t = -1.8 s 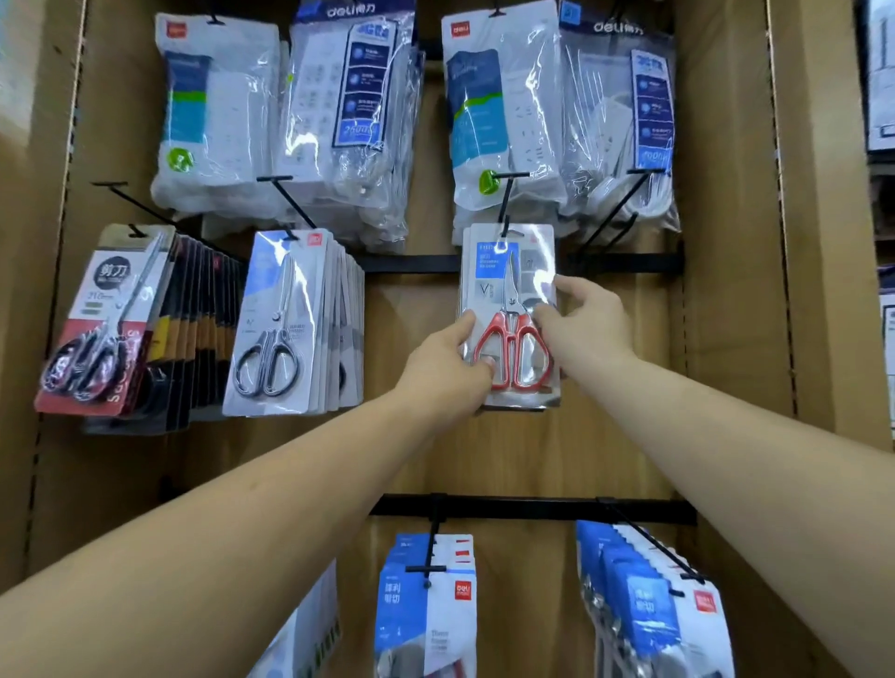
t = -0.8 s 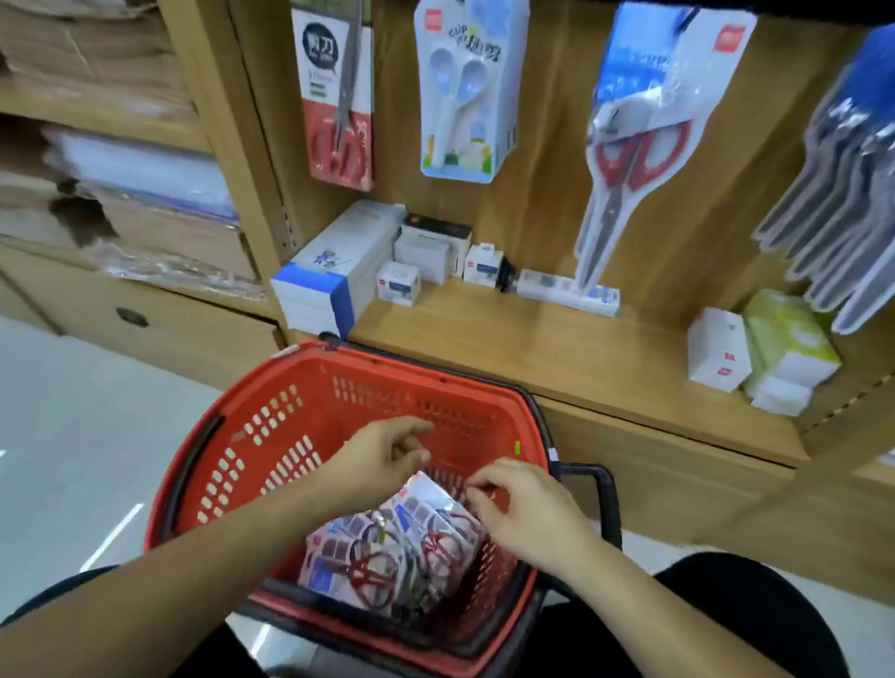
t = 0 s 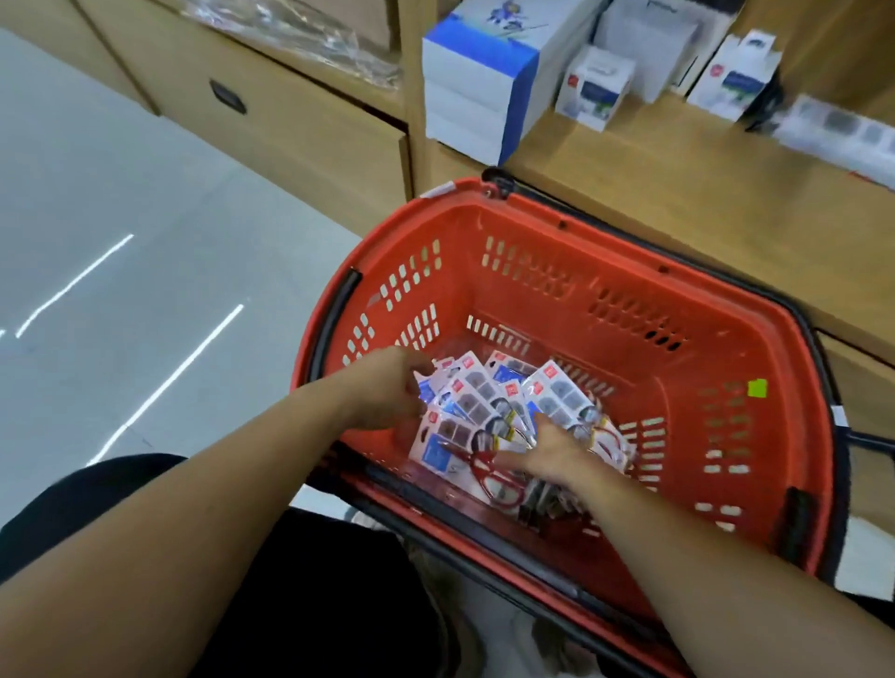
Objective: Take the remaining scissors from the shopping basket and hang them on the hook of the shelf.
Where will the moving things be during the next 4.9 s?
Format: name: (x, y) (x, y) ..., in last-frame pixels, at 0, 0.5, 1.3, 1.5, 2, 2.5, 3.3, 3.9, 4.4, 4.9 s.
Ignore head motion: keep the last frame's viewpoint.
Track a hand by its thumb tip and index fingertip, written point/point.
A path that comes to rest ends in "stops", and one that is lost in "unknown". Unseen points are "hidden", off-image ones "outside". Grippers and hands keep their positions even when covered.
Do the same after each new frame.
red-handled scissors pack: (473, 461) (444, 450) (608, 367) (779, 347) hidden hidden hidden hidden hidden hidden
left hand: (421, 401)/(431, 367) (404, 393)/(424, 365) (535, 353)/(560, 371) (628, 333)/(642, 324) outside outside unknown
right hand: (490, 456)/(534, 412) (468, 483)/(478, 433) (592, 390)/(584, 362) (696, 384)/(694, 317) outside outside unknown

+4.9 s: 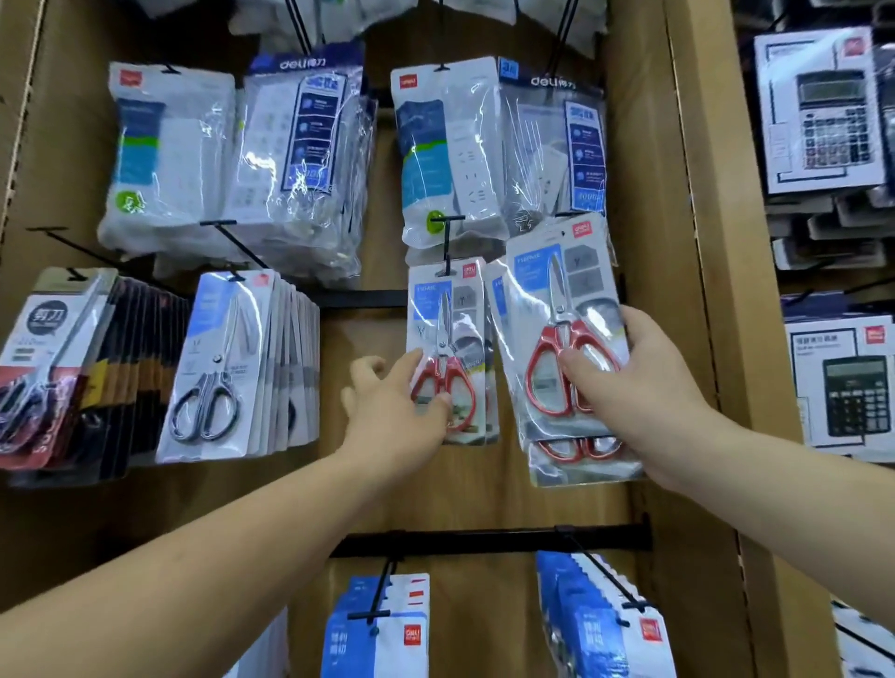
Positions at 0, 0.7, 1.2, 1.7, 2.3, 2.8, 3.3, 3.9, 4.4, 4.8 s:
red-handled scissors pack: (565, 324) (454, 337) (440, 349) (419, 334) (419, 334) hidden hidden hidden hidden hidden
red-handled scissors pack: hidden (557, 341) (556, 335) (512, 352) (494, 350) (444, 339) (448, 346) hidden hidden hidden
red-handled scissors pack: (580, 454) (532, 453) (550, 464) (527, 491) (513, 486) (552, 389) (534, 384) (450, 348) (448, 353) (441, 352)
left hand: (448, 393)/(424, 349) (429, 376)/(450, 389) (397, 393)/(412, 412) (447, 387)/(425, 390) (505, 418)/(479, 396) (446, 389)/(436, 346) (475, 419)/(457, 380) (457, 393)/(445, 343) (467, 405)/(446, 345) (454, 413)/(414, 348)
right hand: (557, 345)/(577, 311) (546, 354)/(562, 338) (539, 353)/(557, 334) (498, 388)/(533, 357) (501, 366)/(526, 356) (581, 351)/(581, 336) (564, 345)/(565, 333) (483, 318)/(477, 311) (475, 320)/(475, 324) (449, 376)/(485, 336)

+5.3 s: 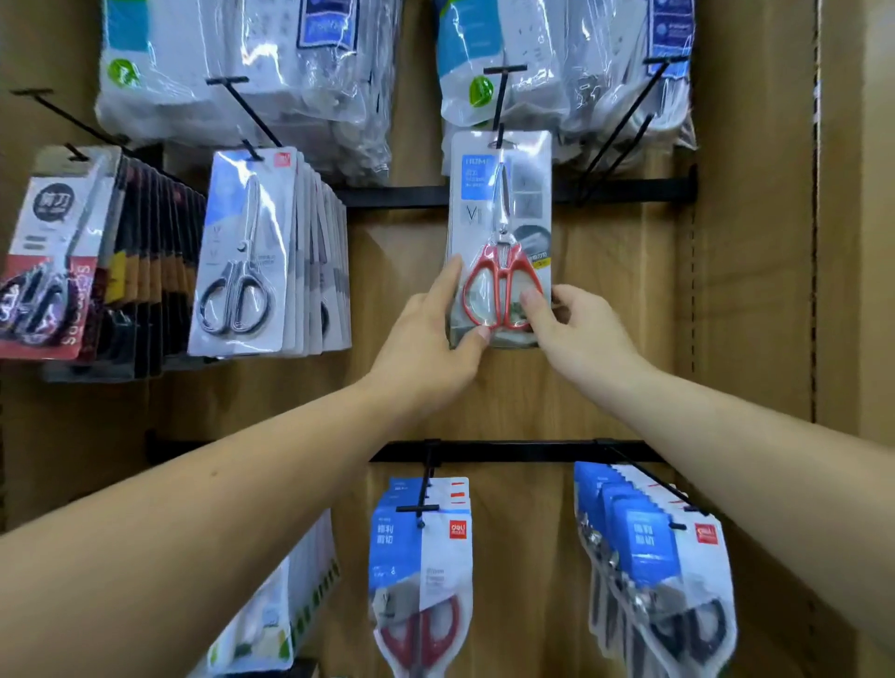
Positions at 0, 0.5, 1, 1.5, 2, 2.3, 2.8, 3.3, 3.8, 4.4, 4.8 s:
red-handled scissors pack: hidden hidden outside outside outside outside outside outside outside outside (502, 392)
red-handled scissors pack: hidden hidden hidden hidden hidden hidden hidden hidden outside (518, 636) (647, 338)
left hand: (488, 329)/(454, 254) (418, 504)/(408, 454) outside outside outside outside outside outside outside outside/(334, 661) (462, 419)/(452, 412)
right hand: (526, 288)/(520, 315) (501, 519)/(533, 608) outside outside outside outside outside outside outside (522, 599)/(538, 560) (646, 305)/(664, 290)

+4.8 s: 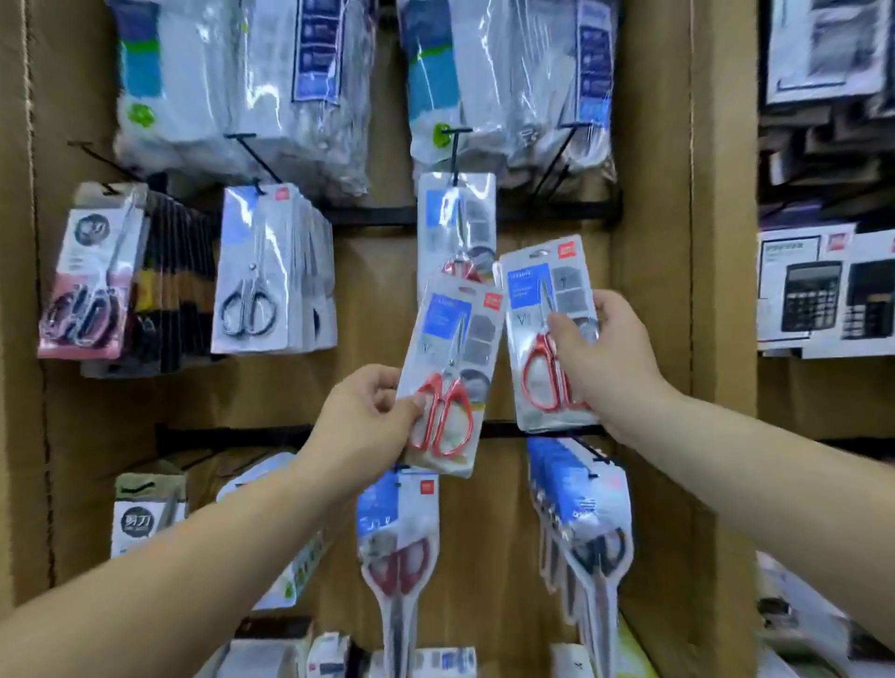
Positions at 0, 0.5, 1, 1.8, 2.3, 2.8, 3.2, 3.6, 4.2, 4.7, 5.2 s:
red-handled scissors pack: (450, 372) (570, 232) (581, 239) (552, 219) hidden hidden hidden hidden hidden hidden hidden
red-handled scissors pack: (551, 333) (689, 219) (682, 244) (610, 242) (564, 248) (542, 220) hidden hidden hidden hidden hidden
red-handled scissors pack: hidden hidden hidden (653, 213) (668, 254) (587, 223) (576, 230) (573, 243) (553, 255) hidden hidden
left hand: (424, 392)/(418, 388) (552, 240)/(536, 241) (566, 257)/(555, 257) (630, 288)/(610, 244) (583, 272)/(535, 223) (556, 258)/(560, 230) (566, 290)/(550, 234) (558, 288)/(547, 245) (538, 340)/(540, 315) outside outside
right hand: (550, 310)/(562, 299) (700, 196)/(715, 179) (687, 220)/(704, 208) (612, 221)/(646, 212) (707, 228)/(704, 218) (615, 205)/(612, 194) (600, 210)/(600, 189) (594, 223)/(600, 190) (561, 300)/(562, 295) outside outside

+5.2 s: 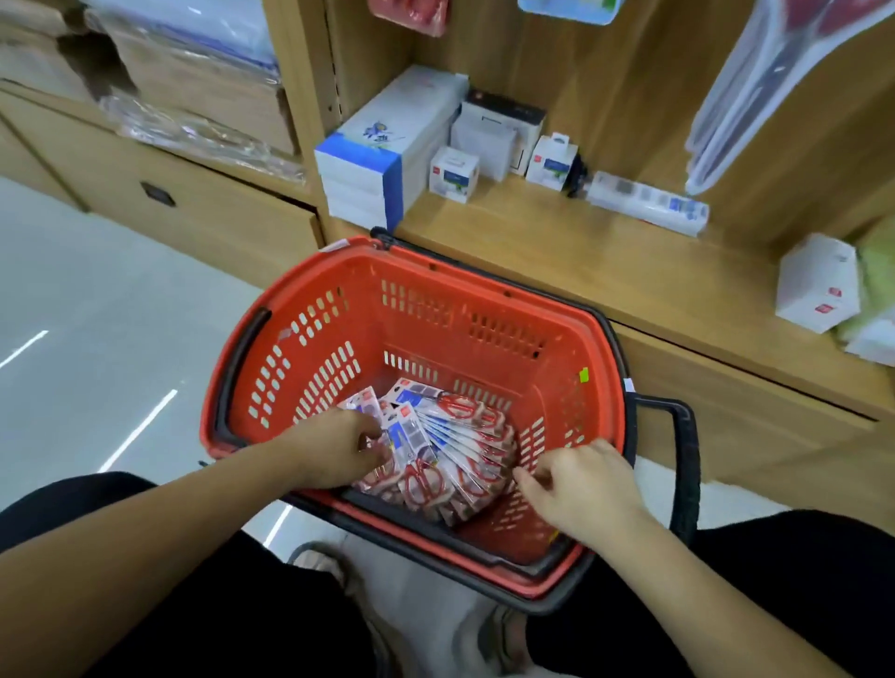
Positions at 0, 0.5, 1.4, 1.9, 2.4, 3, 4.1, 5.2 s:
red-handled scissors pack: hidden hidden hidden (424, 453) (430, 448) (421, 373) outside hidden
bunch of scissors packs: (468, 447) (468, 447) (457, 447) (479, 486) (469, 493) (466, 438) outside hidden
left hand: (386, 451)/(378, 442) (333, 416)/(353, 402) (337, 435)/(356, 417) (355, 433)/(367, 423) (362, 430)/(372, 421) (415, 424)/(384, 423) unknown
right hand: (510, 469)/(550, 495) (393, 455)/(421, 442) (453, 417)/(458, 408) (448, 449)/(456, 404) (455, 446)/(454, 418) (453, 393)/(450, 355) unknown

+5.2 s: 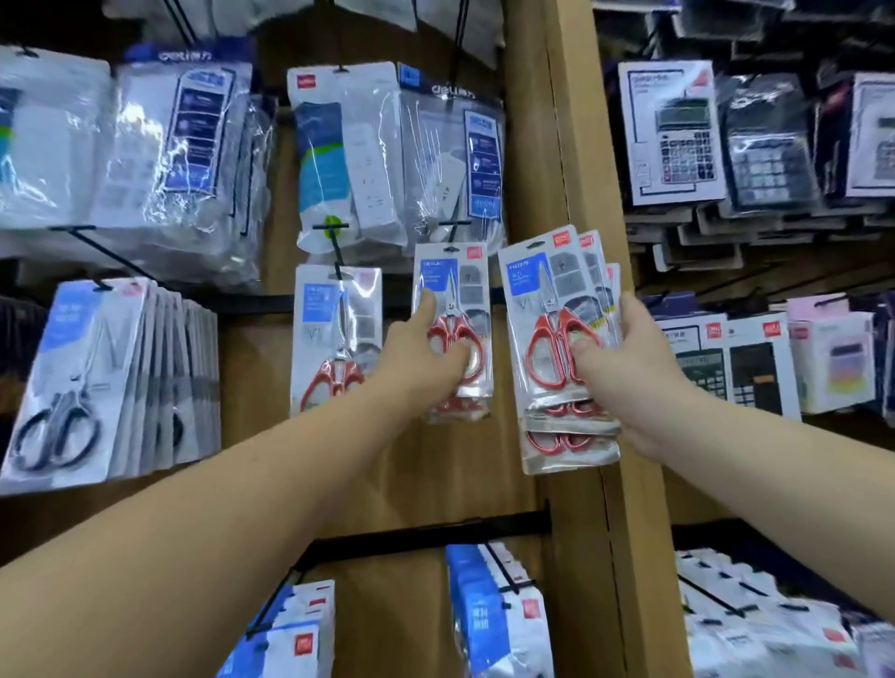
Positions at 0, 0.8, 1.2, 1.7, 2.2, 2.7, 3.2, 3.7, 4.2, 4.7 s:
red-handled scissors pack: (453, 322) (457, 345) (424, 324) (424, 324) (424, 324) hidden hidden hidden hidden hidden
red-handled scissors pack: (551, 319) (553, 332) (507, 329) (468, 331) (468, 335) (441, 318) (454, 340) (449, 345) (426, 321) (426, 321)
red-handled scissors pack: hidden hidden hidden hidden hidden (539, 306) (549, 317) (527, 323) (485, 333) (477, 348)
bunch of scissors packs: (571, 419) (565, 436) (524, 430) (508, 431) (499, 430) (533, 406) (543, 416) (528, 424) (499, 434) (482, 450)
left hand: (468, 340)/(430, 284) (474, 367)/(441, 323) (524, 386)/(504, 347) (480, 359)/(476, 356) (489, 374)/(466, 368) (446, 351)/(405, 294) (471, 371)/(422, 322) (467, 392)/(435, 346) (499, 388)/(479, 353) (478, 364)/(466, 384)
right hand: (569, 344)/(580, 294) (570, 355)/(583, 304) (521, 351)/(529, 319) (517, 353)/(508, 325) (509, 351)/(505, 331) (549, 340)/(563, 297) (563, 354)/(577, 310) (542, 363)/(560, 323) (537, 345)/(528, 326) (482, 411)/(485, 346)

